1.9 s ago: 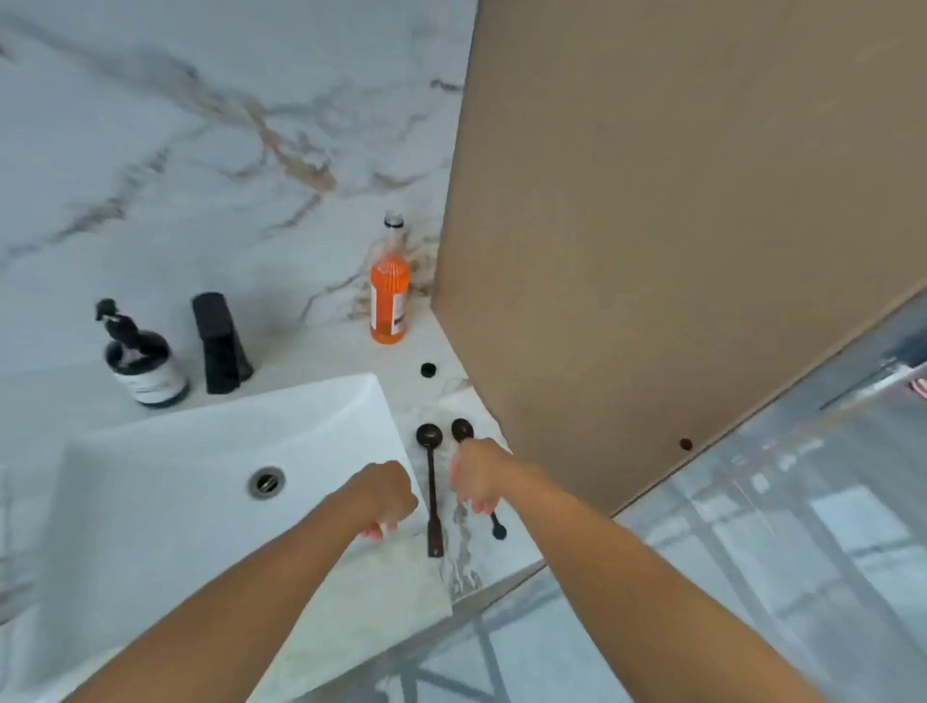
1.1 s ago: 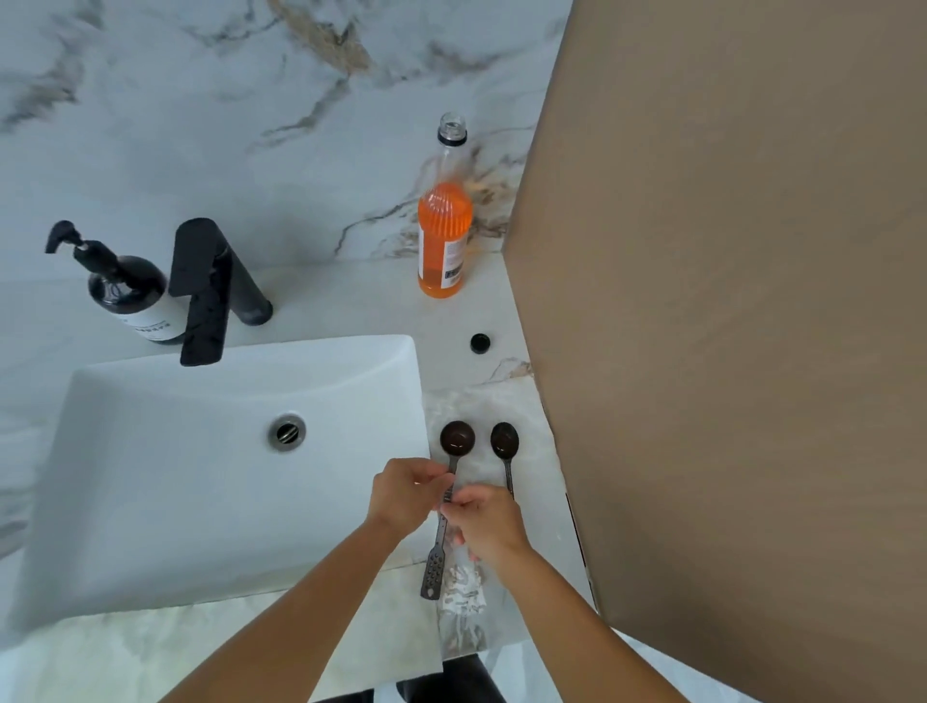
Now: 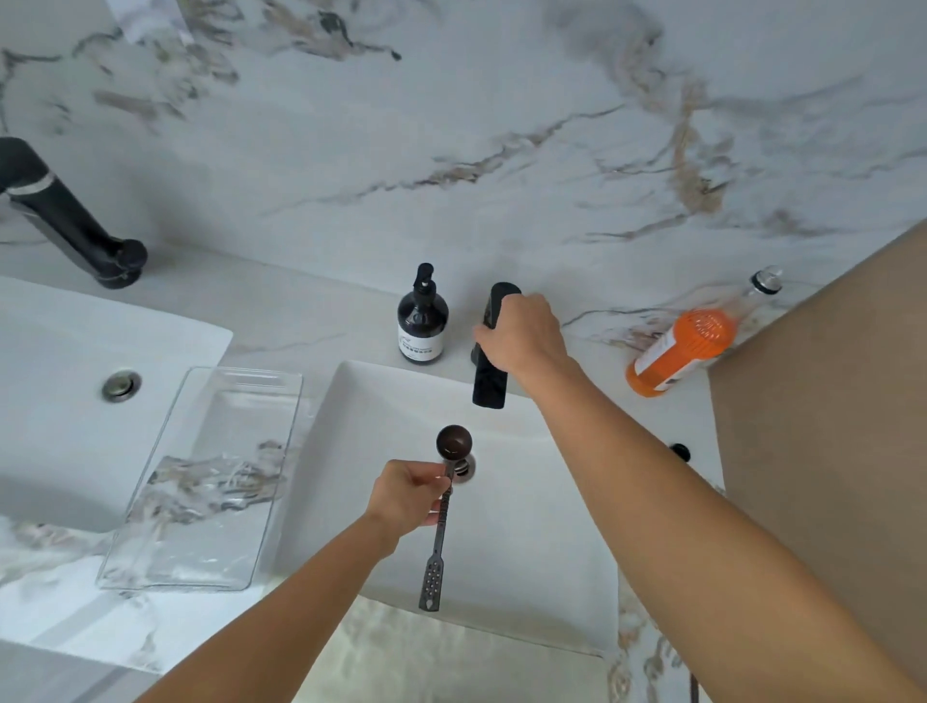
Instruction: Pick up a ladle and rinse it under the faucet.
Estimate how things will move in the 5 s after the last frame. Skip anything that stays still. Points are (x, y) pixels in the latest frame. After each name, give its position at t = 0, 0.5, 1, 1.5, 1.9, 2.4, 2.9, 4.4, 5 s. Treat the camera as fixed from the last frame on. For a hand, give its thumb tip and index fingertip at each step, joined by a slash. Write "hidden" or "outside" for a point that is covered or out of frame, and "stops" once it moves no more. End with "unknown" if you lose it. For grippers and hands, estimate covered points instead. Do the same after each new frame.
dark ladle with a flat patterned handle: (442, 516) (464, 513) (468, 508) (468, 495) (466, 491) (472, 480) (445, 479) (459, 488) (486, 463)
left hand: (443, 481)/(456, 480) (462, 482)/(478, 481) (466, 473)/(482, 472) (466, 462)/(480, 459) (463, 458)/(479, 459) (477, 415)/(485, 450) (468, 406)/(476, 441) (465, 467)/(482, 474) (485, 462)/(498, 497)
right hand: (485, 324)/(503, 327) (499, 340)/(500, 323) (505, 331)/(513, 312) (526, 307)/(527, 328) (473, 429)/(468, 424) (481, 419)/(476, 418) (478, 417)/(473, 408) (482, 438)/(464, 420) (497, 447)/(478, 411)

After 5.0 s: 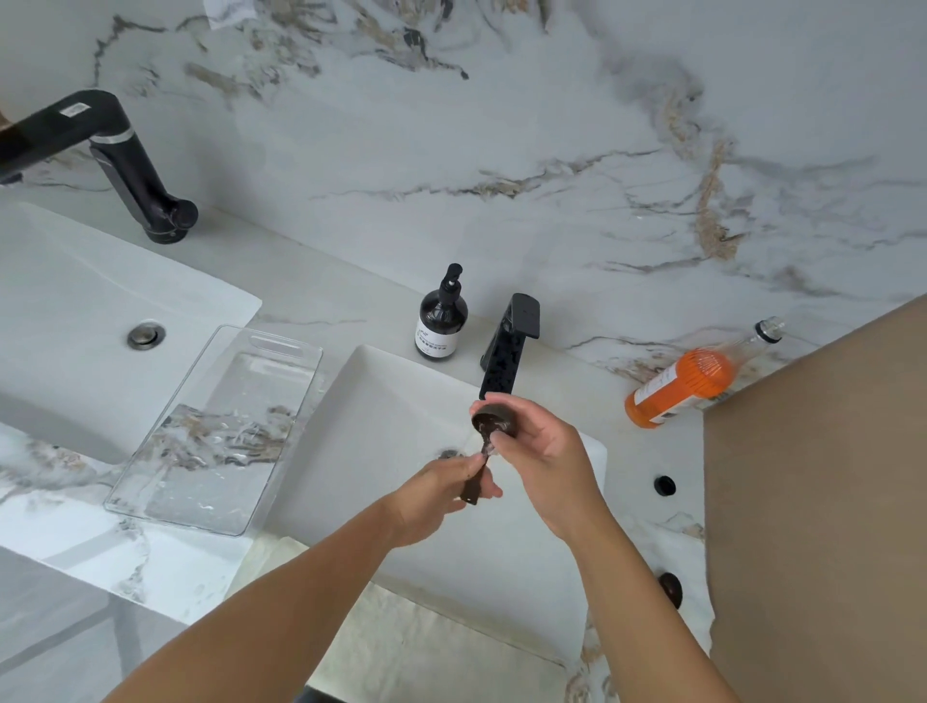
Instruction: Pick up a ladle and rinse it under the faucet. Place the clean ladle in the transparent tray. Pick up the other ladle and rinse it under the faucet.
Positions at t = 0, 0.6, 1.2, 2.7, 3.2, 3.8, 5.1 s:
dark ladle with a flat patterned handle: (484, 454) (489, 436) (434, 453) (210, 424) (219, 425) (214, 426) hidden
dark ladle with a round-tipped handle: (671, 593) (671, 593) hidden hidden hidden hidden (668, 668)
left hand: (483, 453)/(490, 488) (481, 452)/(480, 479) (441, 468)/(447, 488) (182, 439)/(187, 433) (179, 446)/(194, 437) (191, 431)/(197, 421) (652, 664)/(654, 673)
right hand: (498, 439)/(485, 401) (519, 390)/(501, 374) (513, 367)/(522, 329) (218, 429)/(215, 424) (224, 427)/(224, 419) (235, 419)/(228, 414) (653, 695)/outside

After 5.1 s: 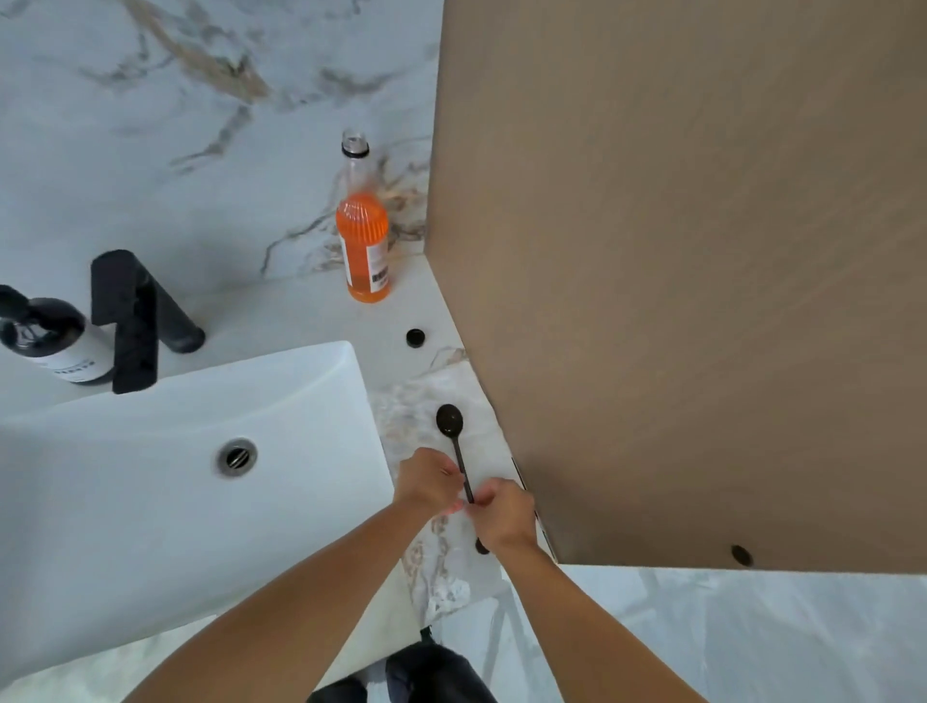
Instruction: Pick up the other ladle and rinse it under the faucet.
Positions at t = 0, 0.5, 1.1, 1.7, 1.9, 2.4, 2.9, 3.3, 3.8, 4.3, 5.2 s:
dark ladle with a round-tipped handle: (465, 478) (453, 467) (197, 481) (174, 490) (181, 488) (188, 486) (181, 482) (178, 483) (164, 487) (176, 482) (161, 496)
left hand: (456, 485)/(461, 489) (451, 464)/(450, 461) (200, 481)/(207, 467) (163, 490)/(177, 474) (170, 488)/(184, 470) (176, 486)/(191, 469) (165, 479)/(171, 466) (164, 482)/(173, 468) (146, 437)/(166, 453) (161, 411)/(174, 434) (148, 447)/(176, 449)
right hand: (470, 505)/(473, 512) (438, 497)/(456, 498) (212, 511)/(221, 504) (125, 301)/(118, 312) (124, 288)/(105, 296) (163, 422)/(166, 432) (163, 411)/(163, 413) (173, 410)/(170, 418) (167, 406)/(166, 415) (176, 407)/(162, 414) (171, 414)/(165, 406)

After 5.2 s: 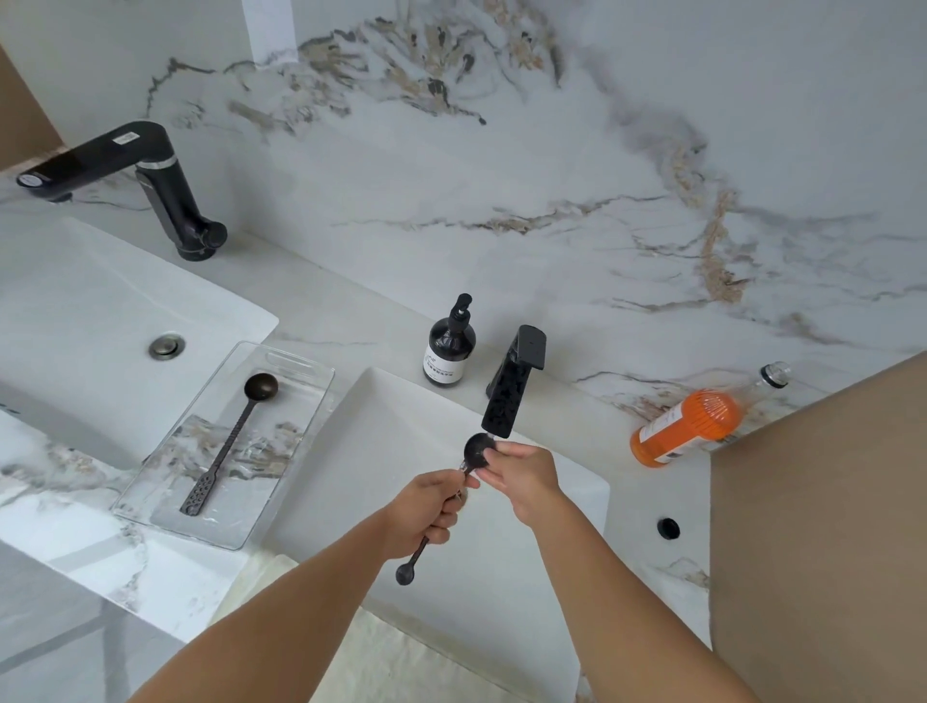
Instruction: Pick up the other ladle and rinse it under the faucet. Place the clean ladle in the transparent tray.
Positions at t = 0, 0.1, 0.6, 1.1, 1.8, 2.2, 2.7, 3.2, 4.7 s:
dark ladle with a round-tipped handle: (442, 512) (444, 510) (444, 508) (446, 539) (560, 462) (630, 430) (518, 443) (394, 421) (268, 449)
left hand: (462, 472)/(475, 488) (462, 472)/(479, 484) (454, 474)/(477, 484) (454, 508)/(472, 524) (572, 428)/(584, 454) (621, 432)/(606, 494) (498, 471)/(511, 467) (394, 442)/(397, 446) (257, 465)/(251, 467)
right hand: (484, 457)/(484, 448) (490, 460)/(488, 454) (547, 391)/(517, 380) (504, 479)/(493, 480) (610, 391)/(588, 360) (672, 388)/(665, 360) (542, 414)/(540, 411) (379, 421)/(374, 436) (300, 416)/(285, 422)

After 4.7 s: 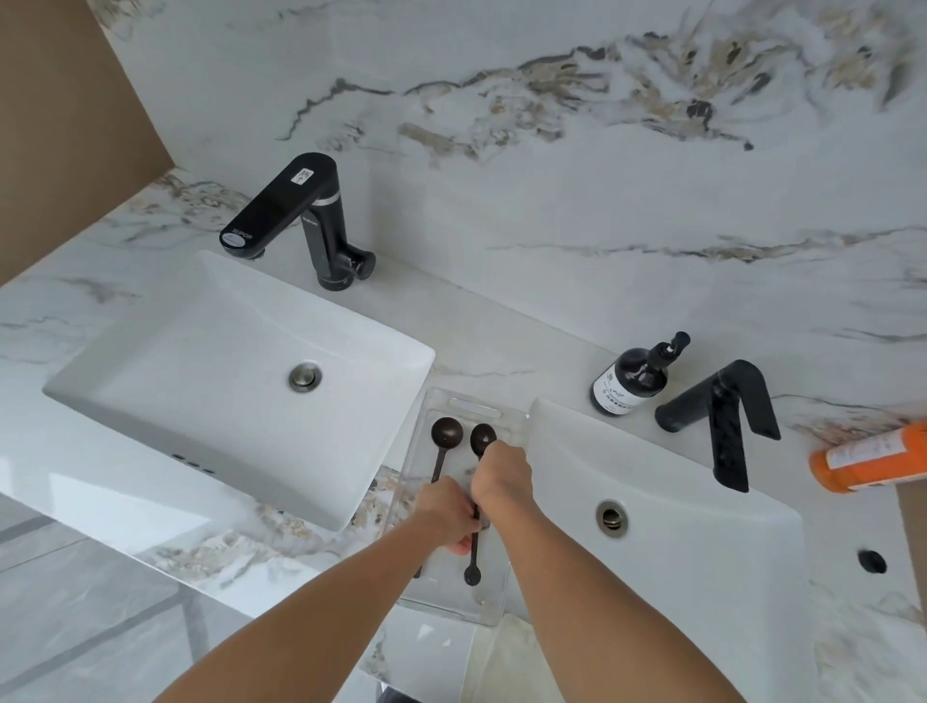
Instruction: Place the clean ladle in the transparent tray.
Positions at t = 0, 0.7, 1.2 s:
right hand: (500, 466)/(483, 472) (492, 467)/(487, 470) (502, 490)/(492, 488)

